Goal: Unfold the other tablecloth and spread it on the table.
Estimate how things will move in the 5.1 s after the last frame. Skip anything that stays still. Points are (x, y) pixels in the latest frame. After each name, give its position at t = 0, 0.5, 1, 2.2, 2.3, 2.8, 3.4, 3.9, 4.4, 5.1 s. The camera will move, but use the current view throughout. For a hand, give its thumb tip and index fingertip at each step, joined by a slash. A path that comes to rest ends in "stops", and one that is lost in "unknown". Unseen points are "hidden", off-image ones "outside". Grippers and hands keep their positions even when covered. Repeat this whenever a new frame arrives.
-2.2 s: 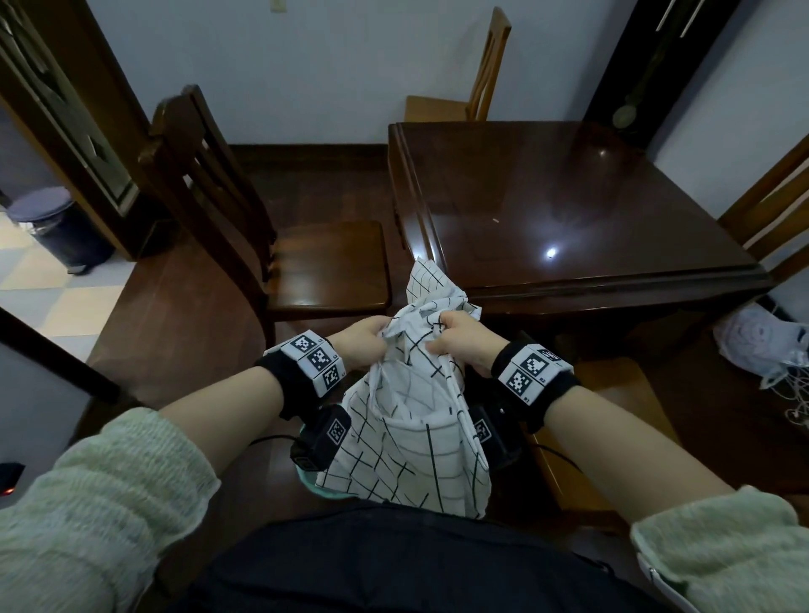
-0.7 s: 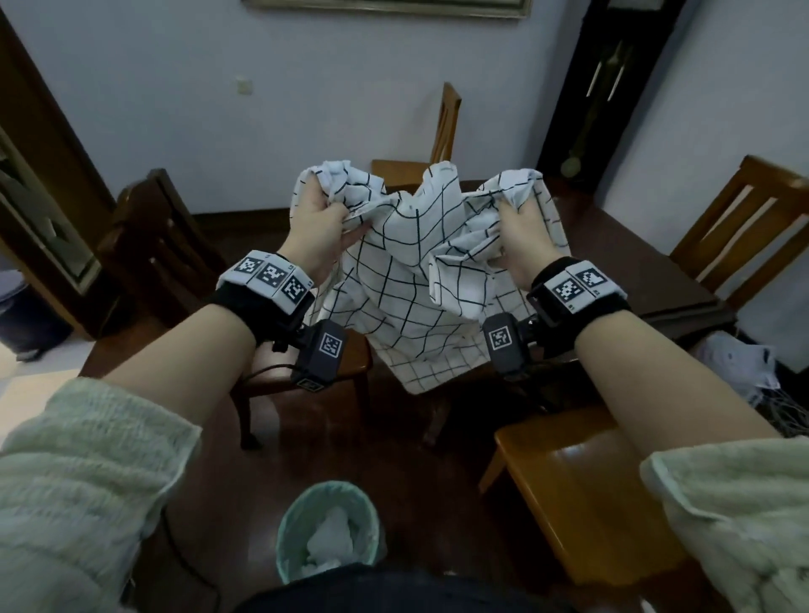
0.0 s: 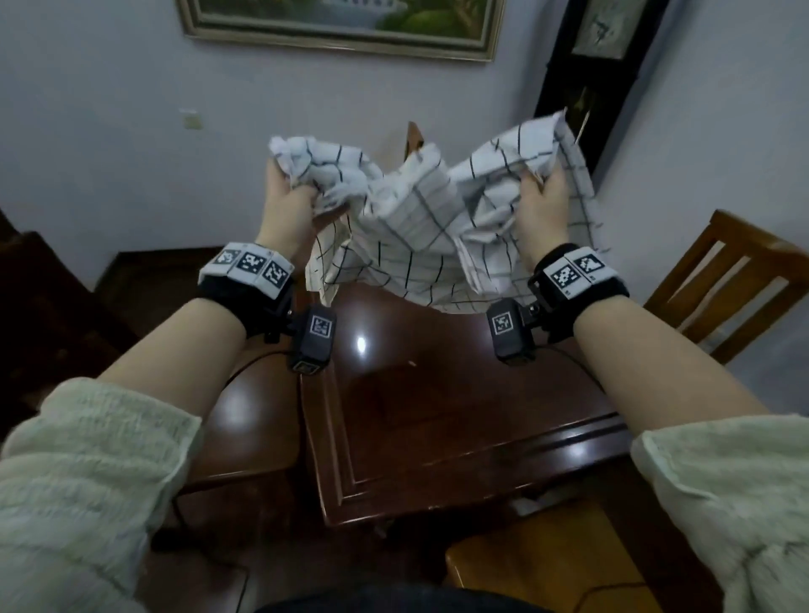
white tablecloth with black grid: (430, 227) (426, 337) (444, 316) (452, 307) (455, 305) (451, 290) (453, 300) (457, 309) (461, 335) (472, 353)
right hand: (517, 166)/(521, 145) (542, 308)/(552, 312) (558, 257)/(558, 256) (493, 307)/(485, 315) (506, 296)/(502, 304) (487, 305)/(474, 298) (503, 324)/(498, 315) (518, 336)/(520, 339) (478, 409)/(479, 383) (481, 376)/(481, 376)

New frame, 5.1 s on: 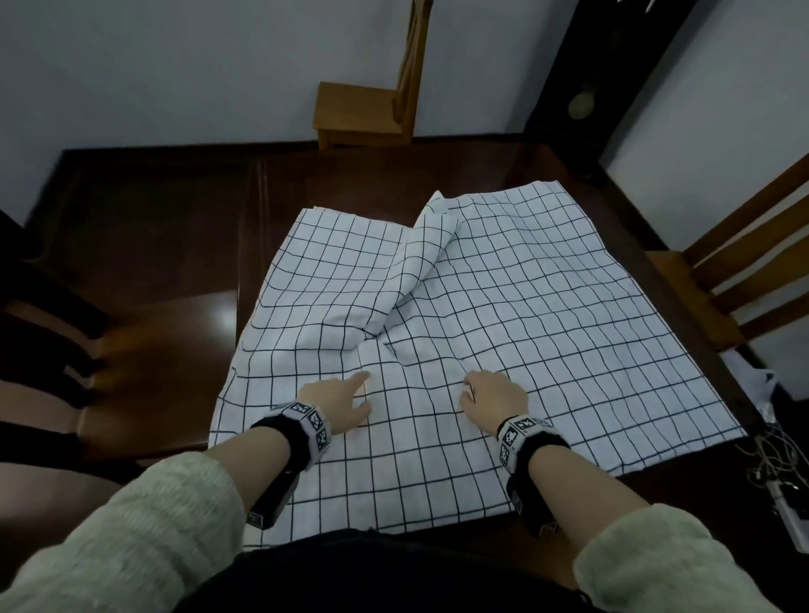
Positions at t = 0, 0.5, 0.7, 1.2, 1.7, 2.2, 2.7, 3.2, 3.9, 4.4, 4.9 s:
white tablecloth with black grid: (455, 354) (454, 334) (456, 323) (464, 319) (468, 332) (460, 338) (456, 340) (455, 353) (469, 345) (473, 354) (477, 350)
left hand: (371, 396)/(369, 366) (371, 364)/(374, 333) (357, 345)/(356, 319) (274, 357)/(259, 356) (276, 372)/(271, 368) (261, 398)/(263, 390) (296, 440)/(282, 457) (334, 463)/(310, 471) (285, 381)/(302, 386) (294, 344)/(291, 356) (344, 391)/(336, 395)
right hand: (464, 386)/(465, 381) (453, 387)/(459, 349) (468, 369)/(469, 333) (464, 363)/(465, 331) (406, 387)/(401, 355) (360, 477)/(356, 437) (348, 469)/(355, 441) (309, 392)/(330, 375) (358, 414)/(365, 418) (386, 436)/(399, 443) (288, 366)/(316, 320)

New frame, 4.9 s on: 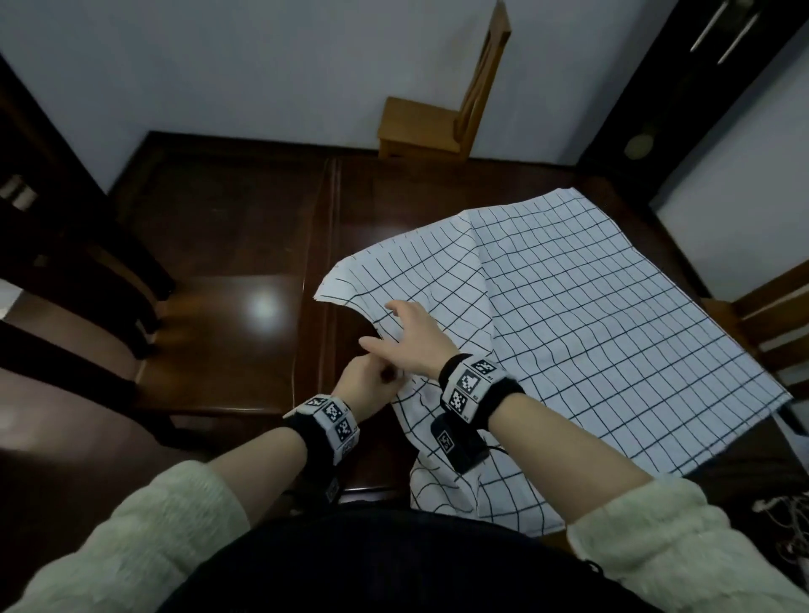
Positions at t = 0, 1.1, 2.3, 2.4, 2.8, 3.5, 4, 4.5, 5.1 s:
white tablecloth with black grid: (537, 351) (548, 332) (485, 349) (485, 353) (483, 356) (490, 346) (496, 337) (501, 336) (487, 309)
left hand: (404, 371)/(396, 374) (406, 308)/(400, 334) (363, 337)/(345, 315) (406, 358)/(399, 337) (409, 423)/(420, 383) (422, 367)/(417, 348) (430, 356)/(425, 349) (405, 344)/(438, 329) (357, 312)/(344, 304)
right hand: (362, 338)/(387, 304) (419, 290)/(421, 321) (532, 337)/(531, 364) (500, 343)/(500, 365) (562, 363)/(554, 366) (563, 392)/(593, 381) (479, 388)/(466, 360) (480, 362)/(490, 378) (605, 358)/(607, 359)

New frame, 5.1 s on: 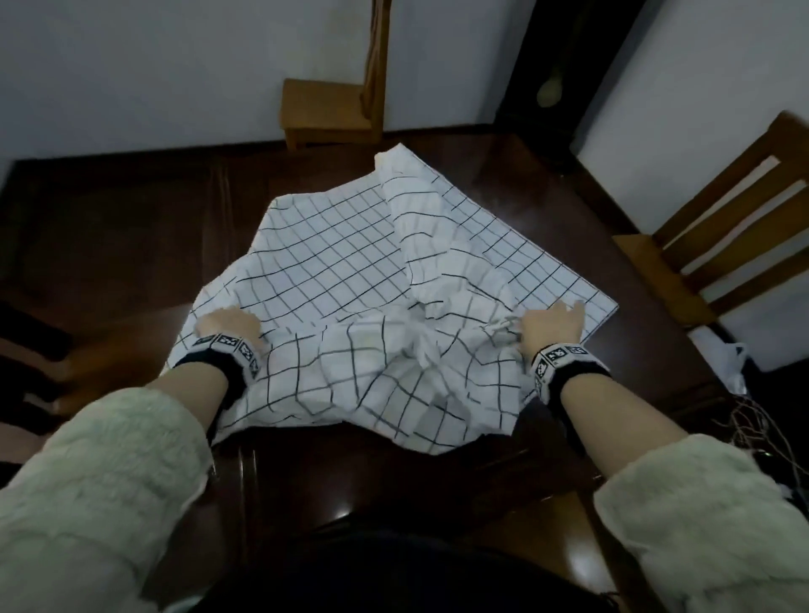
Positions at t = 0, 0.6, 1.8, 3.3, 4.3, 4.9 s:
white tablecloth with black grid: (398, 310) (379, 326) (386, 308) (384, 329) (383, 303) (392, 323)
left hand: (256, 344)/(241, 337) (339, 349)/(323, 322) (270, 326)/(263, 325) (389, 312)/(364, 269) (392, 320)/(393, 289) (365, 456)/(395, 397)
right hand: (526, 334)/(529, 334) (461, 311)/(472, 298) (548, 302)/(549, 294) (509, 286)/(518, 256) (468, 274)/(474, 247) (524, 402)/(509, 367)

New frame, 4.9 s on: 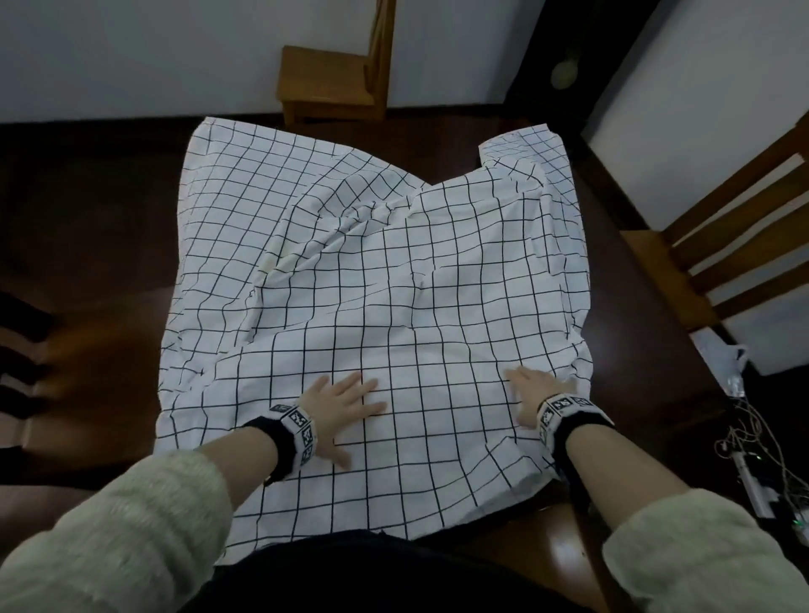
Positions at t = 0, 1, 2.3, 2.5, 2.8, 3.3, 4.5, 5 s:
white tablecloth with black grid: (386, 322) (374, 352) (345, 319) (350, 317) (349, 320) (352, 323) (363, 332) (363, 346)
left hand: (351, 463)/(385, 401) (250, 562)/(261, 464) (297, 452)/(291, 457) (303, 445)/(299, 449) (306, 435)/(280, 446) (313, 465)/(272, 461) (240, 462)/(217, 457) (220, 400)/(241, 383)
right hand: (521, 411)/(506, 372) (369, 582)/(342, 470) (433, 320)/(438, 338) (445, 313)/(457, 336) (446, 313)/(449, 304) (325, 417)/(319, 396) (418, 385)/(433, 387) (367, 426)/(359, 346)

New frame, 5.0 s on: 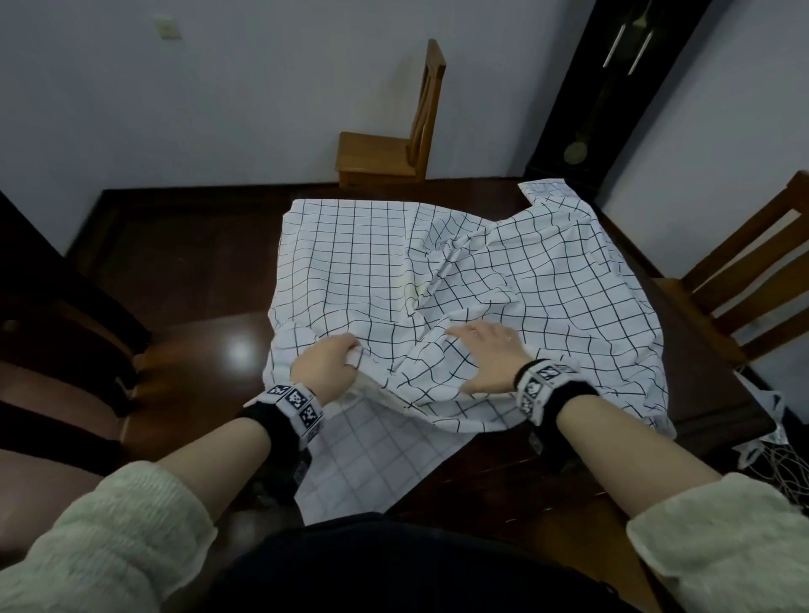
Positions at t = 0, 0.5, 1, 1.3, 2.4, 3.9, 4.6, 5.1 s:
white tablecloth with black grid: (455, 322) (453, 321) (462, 328) (434, 347) (451, 315) (447, 317) (449, 313) (453, 318)
left hand: (348, 358)/(360, 349) (368, 378)/(328, 325) (278, 375)/(287, 378) (230, 383)/(220, 383) (326, 312)/(323, 316) (386, 346)/(378, 344) (380, 316)/(357, 279) (383, 312)/(367, 310)
right hand: (458, 387)/(447, 327) (414, 329)/(414, 332) (485, 310)/(478, 317) (544, 353)/(570, 346) (468, 268)/(473, 267) (456, 329)/(461, 332) (426, 304)/(458, 276) (437, 314)/(455, 299)

